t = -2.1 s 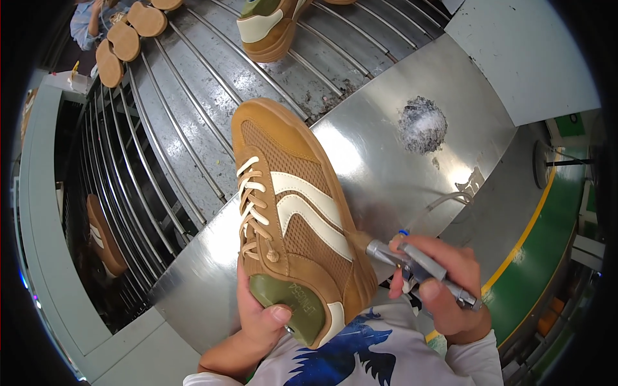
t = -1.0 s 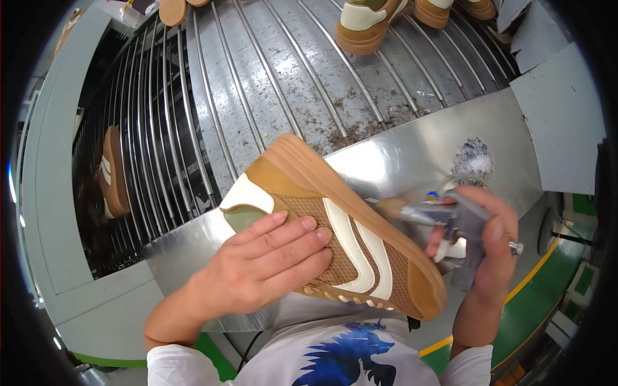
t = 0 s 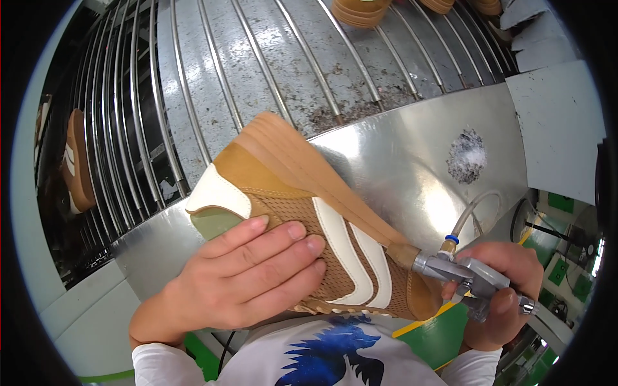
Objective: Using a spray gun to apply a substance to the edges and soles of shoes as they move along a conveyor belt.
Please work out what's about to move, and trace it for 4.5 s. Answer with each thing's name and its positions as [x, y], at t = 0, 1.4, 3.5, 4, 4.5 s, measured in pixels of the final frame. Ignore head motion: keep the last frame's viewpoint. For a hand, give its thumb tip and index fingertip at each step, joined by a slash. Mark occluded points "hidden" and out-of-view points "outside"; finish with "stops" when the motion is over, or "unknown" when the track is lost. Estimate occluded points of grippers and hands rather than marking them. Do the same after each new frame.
metal spray gun with brush tip: [468, 277] [483, 151] [456, 232] [462, 225] [464, 226]
tan sneaker with white stripes: [319, 232] [336, 257] outside stops
left hand: [291, 276]/[309, 268] [268, 341]/[286, 307] outside [82, 178]/[68, 186] [75, 186]/[79, 189]
right hand: [515, 297]/[473, 255] [505, 129]/[460, 150] [480, 245]/[465, 207] [488, 237]/[476, 203] [489, 232]/[478, 199]

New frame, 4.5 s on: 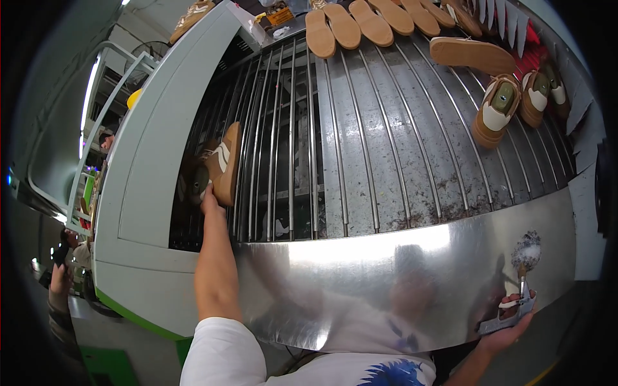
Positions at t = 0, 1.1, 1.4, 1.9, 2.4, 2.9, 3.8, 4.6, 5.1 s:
metal spray gun with brush tip: [515, 309] [520, 304] [507, 312] [501, 297] [499, 299] [491, 338] [543, 291] [483, 294] [506, 323]
tan sneaker with white stripes: [220, 166] [416, 271] [433, 276] [433, 274] [435, 275] [436, 275] [456, 313] [410, 296] [417, 300]
left hand: [208, 178]/[208, 182] [348, 336]/[350, 270] [393, 325]/[400, 270] [403, 331]/[403, 280] [403, 336]/[404, 282] [406, 334]/[404, 279] [390, 331]/[412, 288] [408, 343]/[423, 339] [402, 347]/[421, 342]
right hand: [532, 313]/[531, 288] [536, 312]/[538, 284] [518, 314]/[510, 289] [510, 305]/[498, 277] [507, 308]/[495, 282] [493, 347]/[483, 324] [558, 293]/[546, 278] [492, 296]/[476, 279] [516, 330]/[500, 313]

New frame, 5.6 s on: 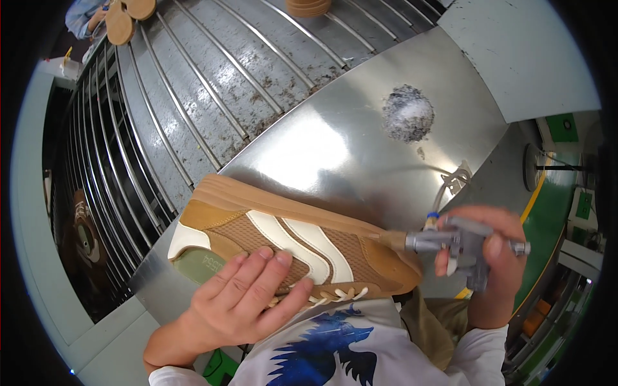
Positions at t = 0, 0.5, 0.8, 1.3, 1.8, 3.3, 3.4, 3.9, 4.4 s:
metal spray gun with brush tip: [464, 243] [451, 164] [391, 145] [448, 218] [407, 289] [444, 189] [444, 191] [440, 195] [426, 222]
tan sneaker with white stripes: [295, 246] [303, 245] [297, 238] [305, 247] [302, 241] outside outside outside hidden
tan sneaker with white stripes: [86, 234] [86, 234] [86, 234] [86, 234] [86, 234] [75, 222] [70, 226] [192, 224] [271, 228]
left hand: [284, 293]/[303, 279] [244, 321]/[227, 258] [240, 321]/[227, 261] [244, 322]/[225, 262] [245, 318]/[216, 262] [89, 235]/[85, 233] [83, 230]/[80, 228] [166, 295]/[139, 265] [260, 295]/[242, 219]
right hand: [500, 235]/[448, 210] [459, 138]/[425, 146] [379, 121]/[358, 142] [466, 210]/[435, 202] [416, 308]/[407, 273] [470, 190]/[456, 161] [471, 191]/[455, 160] [473, 204]/[453, 159] [447, 217]/[416, 179]

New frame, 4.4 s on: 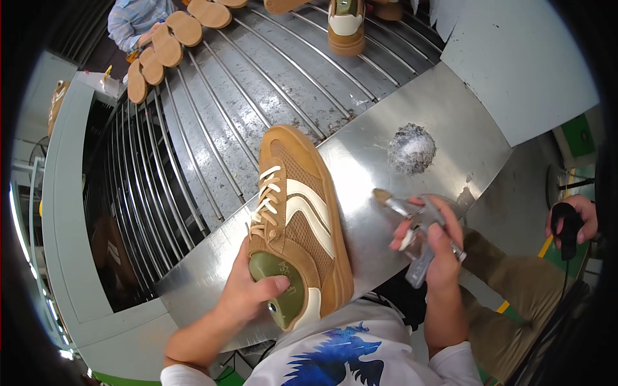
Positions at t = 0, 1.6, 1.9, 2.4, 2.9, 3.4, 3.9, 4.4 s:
metal spray gun with brush tip: [420, 230] [418, 275] [450, 198] [314, 223] [322, 229] [406, 273] [459, 192] [349, 144]
tan sneaker with white stripes: [299, 227] [296, 222] [296, 254] [291, 247] [295, 248] [302, 255] [311, 259] [319, 289]
left hand: [286, 281]/[277, 227] [270, 276]/[258, 222] [256, 271]/[262, 263] [269, 276]/[269, 271] [267, 275]/[271, 270] [266, 273]/[271, 266] [254, 320]/[248, 264] [253, 327]/[250, 271]
right hand: [434, 224]/[413, 197] [420, 282]/[407, 245] [453, 185]/[444, 169] [313, 222]/[312, 207] [305, 233]/[328, 219] [409, 288]/[404, 259] [465, 181]/[447, 168] [326, 125]/[333, 155]

